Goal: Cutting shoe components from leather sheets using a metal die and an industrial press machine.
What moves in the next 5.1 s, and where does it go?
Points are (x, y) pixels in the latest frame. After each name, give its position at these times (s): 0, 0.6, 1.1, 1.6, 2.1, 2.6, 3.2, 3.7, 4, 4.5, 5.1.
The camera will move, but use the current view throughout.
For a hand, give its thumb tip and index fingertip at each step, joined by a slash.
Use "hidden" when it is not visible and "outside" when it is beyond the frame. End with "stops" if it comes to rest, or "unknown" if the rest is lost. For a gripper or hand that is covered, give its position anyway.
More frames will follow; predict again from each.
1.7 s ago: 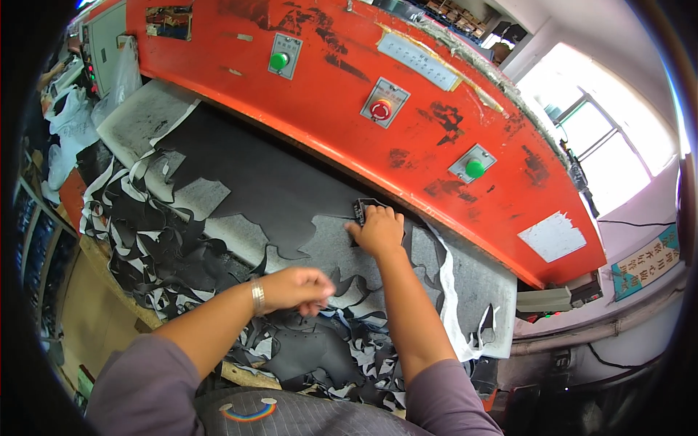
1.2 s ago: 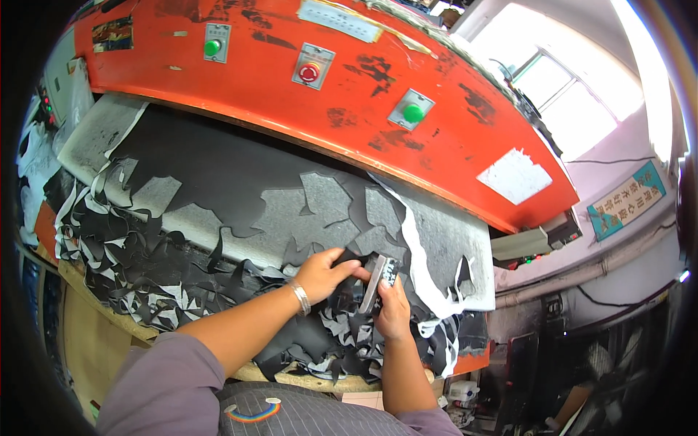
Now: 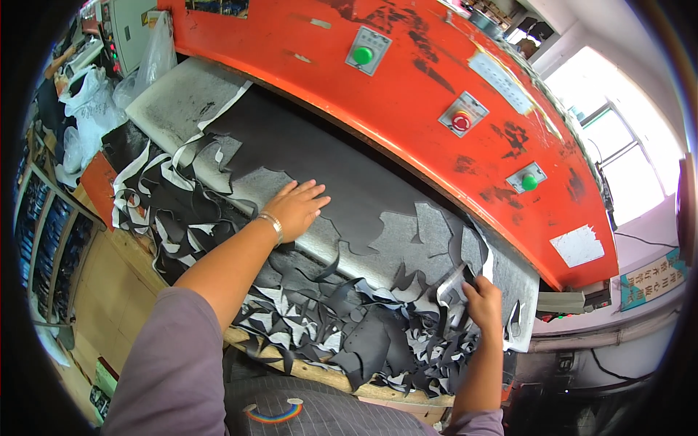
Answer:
metal cutting die: (456, 286) (352, 211) (351, 201) (353, 199) (354, 203) (357, 203) (350, 206) stops
black leather sheet: (327, 180) (313, 156) (321, 154) stops
left hand: (321, 213)/(329, 199) (311, 218)/(312, 182) (319, 203)/(323, 169) (320, 198)/(327, 164) (317, 198)/(326, 171) (301, 188)/(313, 170) (293, 190)/(304, 179) (301, 201)/(309, 183) (308, 205)/(317, 181) (309, 202)/(321, 173) (305, 199)/(318, 176)
right hand: (464, 287)/(472, 288) (371, 216)/(389, 215) (364, 234)/(388, 213) (361, 231)/(389, 219) (362, 236)/(391, 223) (373, 238)/(399, 222) (346, 189)/(352, 187) (370, 205)/(367, 218) (371, 230)/(392, 217) (376, 225)/(389, 223) (375, 235)/(389, 216)

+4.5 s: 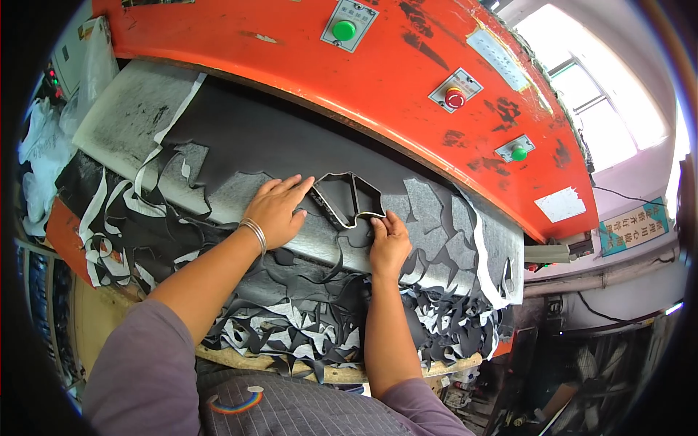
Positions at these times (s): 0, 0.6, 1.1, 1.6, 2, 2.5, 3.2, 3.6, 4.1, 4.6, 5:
left hand: (301, 213)/(309, 176) (296, 210)/(305, 180) (296, 213)/(305, 182) (298, 212)/(309, 178) (304, 197)/(311, 168) (316, 195)/(320, 173) (300, 205)/(307, 184) (293, 218)/(298, 193) (293, 219)/(297, 192) (314, 234)/(303, 193) (317, 217)/(314, 177)
right hand: (375, 220)/(386, 214) (376, 230)/(387, 208) (374, 234)/(387, 213) (377, 234)/(393, 210) (450, 260)/(456, 241) (461, 268)/(465, 254) (437, 249)/(444, 231) (353, 192)/(352, 180) (376, 216)/(375, 223) (369, 235)/(388, 205) (366, 235)/(387, 214)

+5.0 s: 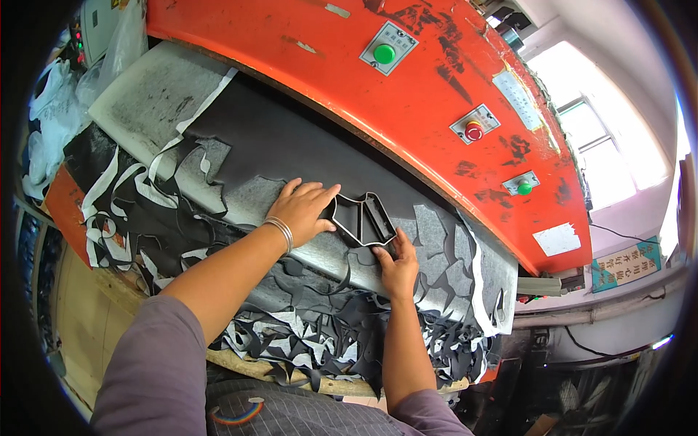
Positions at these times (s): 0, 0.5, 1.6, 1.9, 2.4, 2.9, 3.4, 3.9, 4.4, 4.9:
metal cutting die: (362, 219) (362, 217) (356, 223) (360, 209) (335, 202) (315, 204) (338, 201) (331, 200) (359, 217) (367, 223)
right hand: (374, 250)/(397, 231) (376, 252)/(396, 235) (369, 217)/(360, 203) (371, 214)/(378, 216) (346, 211)/(352, 219) (327, 195)/(320, 176) (351, 194)/(352, 204) (346, 201)/(346, 211) (367, 201)/(375, 201) (374, 205)/(381, 193)

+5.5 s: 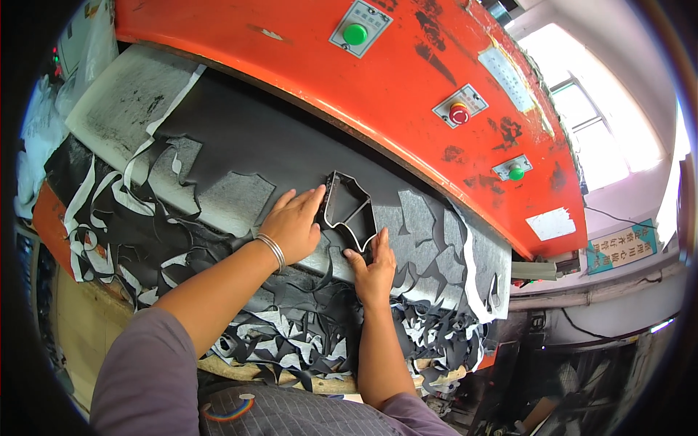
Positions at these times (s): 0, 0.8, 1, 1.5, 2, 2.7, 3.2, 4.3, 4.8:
metal cutting die: (348, 210) (348, 207) (357, 203) (346, 203) (337, 207) (339, 215) (339, 215) (339, 215) (365, 254)
left hand: (312, 226)/(316, 185) (314, 224)/(326, 185) (318, 217)/(333, 175) (322, 219)/(335, 177) (321, 226)/(333, 183) (313, 229)/(321, 197) (327, 153)/(282, 177) (315, 371)/(315, 368) (361, 225)/(349, 229)
right hand: (344, 253)/(384, 231) (350, 253)/(390, 227) (363, 250)/(409, 222) (370, 249)/(408, 223) (361, 257)/(398, 230) (373, 262)/(413, 236) (589, 255)/(603, 255) (340, 364)/(340, 342) (373, 258)/(382, 256)

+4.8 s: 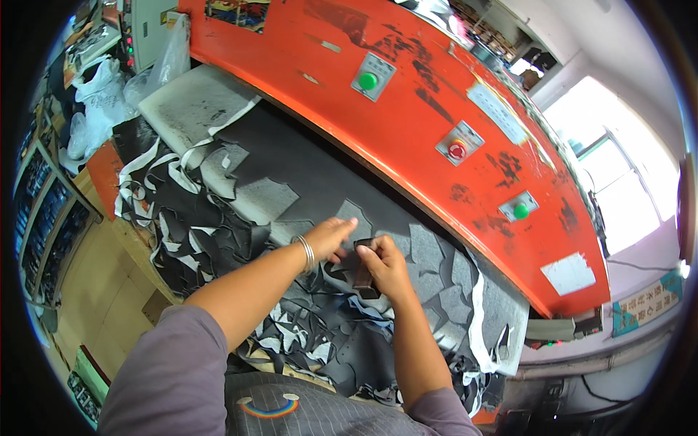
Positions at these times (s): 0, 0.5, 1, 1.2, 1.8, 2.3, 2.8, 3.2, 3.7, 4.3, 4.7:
metal cutting die: (366, 268) (396, 294) (341, 200) (334, 200) (320, 201) (326, 182) (320, 193) (319, 187) (319, 187) (326, 188) (323, 194)
black leather sheet: (322, 180) (322, 180) (322, 180) (322, 180) (322, 180) (322, 180) (322, 180) (290, 153) (294, 157) (304, 156) (304, 156)
left hand: (356, 221)/(351, 232) (343, 333)/(348, 322) (282, 267)/(286, 256) (282, 236)/(285, 222) (279, 234)/(281, 223) (276, 236)/(278, 224) (277, 237)/(280, 222) (279, 194)/(287, 180) (277, 184)/(287, 176) (270, 180)/(277, 167) (274, 188)/(283, 173)
right hand: (361, 249)/(370, 252) (396, 282)/(398, 285) (304, 191)/(316, 190) (306, 183)/(315, 181) (305, 194)/(301, 195) (338, 177)/(336, 173) (334, 195)/(336, 193) (332, 217)/(353, 197) (330, 201)/(342, 172) (341, 183)/(342, 189) (335, 193)/(338, 204)

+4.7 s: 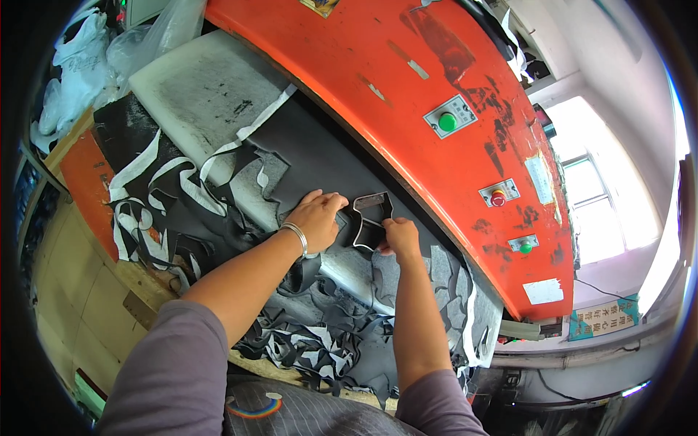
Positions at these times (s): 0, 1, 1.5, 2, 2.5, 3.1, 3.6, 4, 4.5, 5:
metal cutting die: (371, 221) (369, 223) (378, 208) (384, 211) (381, 215) (385, 222) hidden hidden hidden (373, 204)
left hand: (330, 221)/(337, 201) (330, 218)/(343, 196) (339, 209)/(359, 180) (341, 214)/(359, 185) (335, 217)/(349, 186) (363, 194)/(363, 179) (458, 195)/(439, 194) (312, 296)/(293, 303) (301, 301)/(282, 307) (238, 287)/(255, 256)
right hand: (384, 221)/(383, 230) (353, 257)/(393, 235) (368, 243)/(409, 222) (373, 246)/(415, 221) (366, 252)/(407, 226) (505, 276)/(515, 269) (560, 273)/(562, 283) (582, 263)/(587, 258) (452, 206)/(459, 192) (349, 215)/(370, 215)

